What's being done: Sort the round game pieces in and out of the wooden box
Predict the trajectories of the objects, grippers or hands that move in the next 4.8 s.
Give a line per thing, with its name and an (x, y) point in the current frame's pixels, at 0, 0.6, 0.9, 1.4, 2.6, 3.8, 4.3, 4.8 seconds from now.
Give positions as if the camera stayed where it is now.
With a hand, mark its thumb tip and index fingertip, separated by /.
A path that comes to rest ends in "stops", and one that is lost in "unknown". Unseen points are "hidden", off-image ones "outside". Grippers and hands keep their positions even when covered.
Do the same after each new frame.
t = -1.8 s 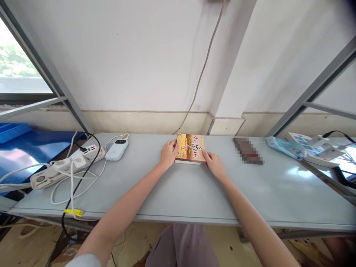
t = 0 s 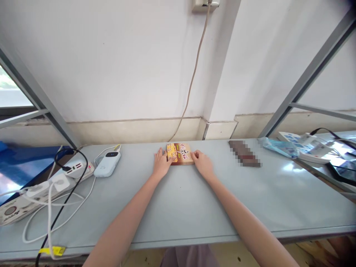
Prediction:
printed red and yellow box lid: (180, 153) (179, 152) (182, 147) (193, 147) (138, 152) stops
shallow square wooden box: hidden hidden (181, 162) (177, 150) (181, 156) (182, 165) stops
left hand: (174, 156)/(166, 151) (171, 153)/(168, 150) (173, 151)/(169, 142) (179, 165)/(183, 153) (166, 152)/(168, 144) (168, 156)/(170, 148) (168, 156)/(169, 149) (168, 156)/(171, 152)
right hand: (192, 153)/(192, 157) (187, 154)/(191, 145) (189, 152)/(196, 140) (192, 155)/(200, 139) (196, 149)/(193, 145) (189, 155)/(188, 154) (188, 156)/(187, 154) (191, 151)/(191, 150)

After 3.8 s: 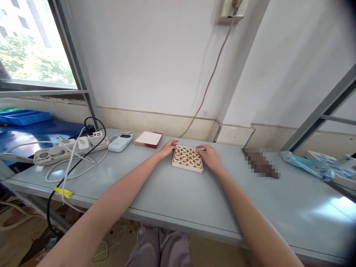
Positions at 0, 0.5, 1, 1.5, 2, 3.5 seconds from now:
left hand: (175, 147)/(178, 141) (175, 147)/(177, 142) (176, 147)/(179, 144) (176, 147)/(174, 147) stops
right hand: (197, 150)/(196, 150) (195, 150)/(195, 150) (199, 146)/(199, 146) (198, 149)/(196, 149) (199, 150)/(200, 151) (209, 154)/(213, 157)

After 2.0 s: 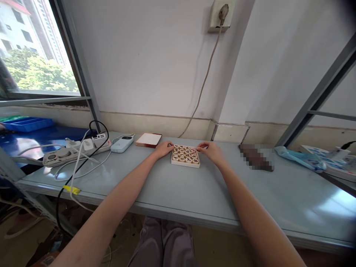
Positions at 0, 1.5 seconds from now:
right hand: (197, 148)/(199, 149) (207, 151)/(211, 154)

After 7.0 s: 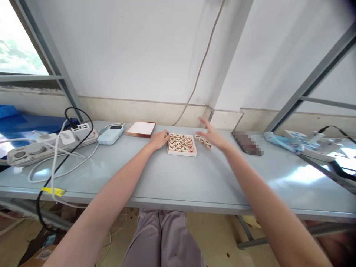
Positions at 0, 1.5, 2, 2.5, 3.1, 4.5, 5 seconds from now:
round wooden game piece: (209, 146) (209, 146) (209, 146) (209, 146) (222, 151) (230, 148) (230, 148)

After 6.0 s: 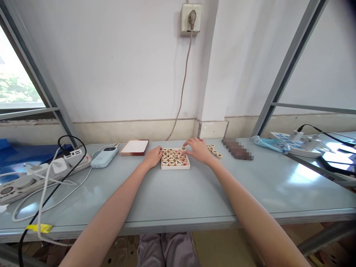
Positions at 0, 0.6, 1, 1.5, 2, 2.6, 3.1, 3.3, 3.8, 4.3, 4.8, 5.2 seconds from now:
round wooden game piece: (184, 148) (194, 146) (200, 146) (207, 145) (207, 145) (207, 145) hidden hidden hidden hidden hidden hidden
round wooden game piece: hidden hidden hidden (177, 157) (208, 150) (208, 150) hidden hidden hidden hidden hidden hidden
round wooden game piece: hidden hidden hidden hidden hidden (179, 161) (199, 151) (208, 152) (209, 153) (209, 153) (209, 153) hidden
round wooden game piece: hidden hidden hidden hidden hidden hidden hidden hidden hidden hidden (172, 161) (189, 153)
right hand: (185, 150)/(185, 148) (205, 147)/(199, 139) (193, 149)/(190, 141) (183, 160)/(174, 160) (206, 150)/(204, 149) (183, 164)/(176, 162) (199, 155)/(199, 152) (210, 154)/(209, 151) (177, 164)/(171, 162) (177, 162)/(174, 160) (174, 164)/(170, 162) (188, 157)/(189, 155)

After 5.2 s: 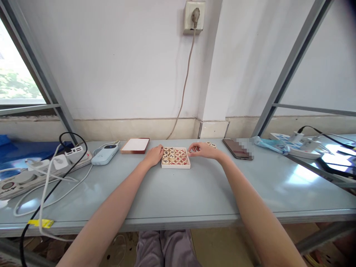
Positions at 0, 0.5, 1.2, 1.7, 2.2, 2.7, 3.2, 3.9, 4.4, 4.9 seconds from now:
shallow square wooden box: (176, 157) (176, 157) (182, 166) stops
round wooden game piece: (190, 151) (208, 153) (214, 155) (214, 155) (214, 155) (214, 155) (214, 155) hidden hidden hidden
round wooden game piece: hidden hidden (179, 154) (179, 155) (195, 147) (199, 146) (204, 145) hidden hidden hidden
round wooden game piece: hidden hidden hidden hidden hidden hidden (177, 159) (201, 148) (201, 149) hidden
round wooden game piece: hidden hidden hidden hidden hidden hidden hidden hidden (177, 166) (184, 153)
left hand: (164, 149)/(163, 149) (164, 149)/(163, 150) (171, 154)/(172, 154) stops
right hand: (189, 156)/(189, 154) (211, 156)/(206, 155) (184, 156)/(177, 153) (182, 157)/(178, 154) (193, 148)/(194, 145) (201, 148)/(201, 148) (180, 161)/(175, 159) (201, 149)/(200, 147) (181, 170)/(175, 164) (186, 157)/(185, 153)

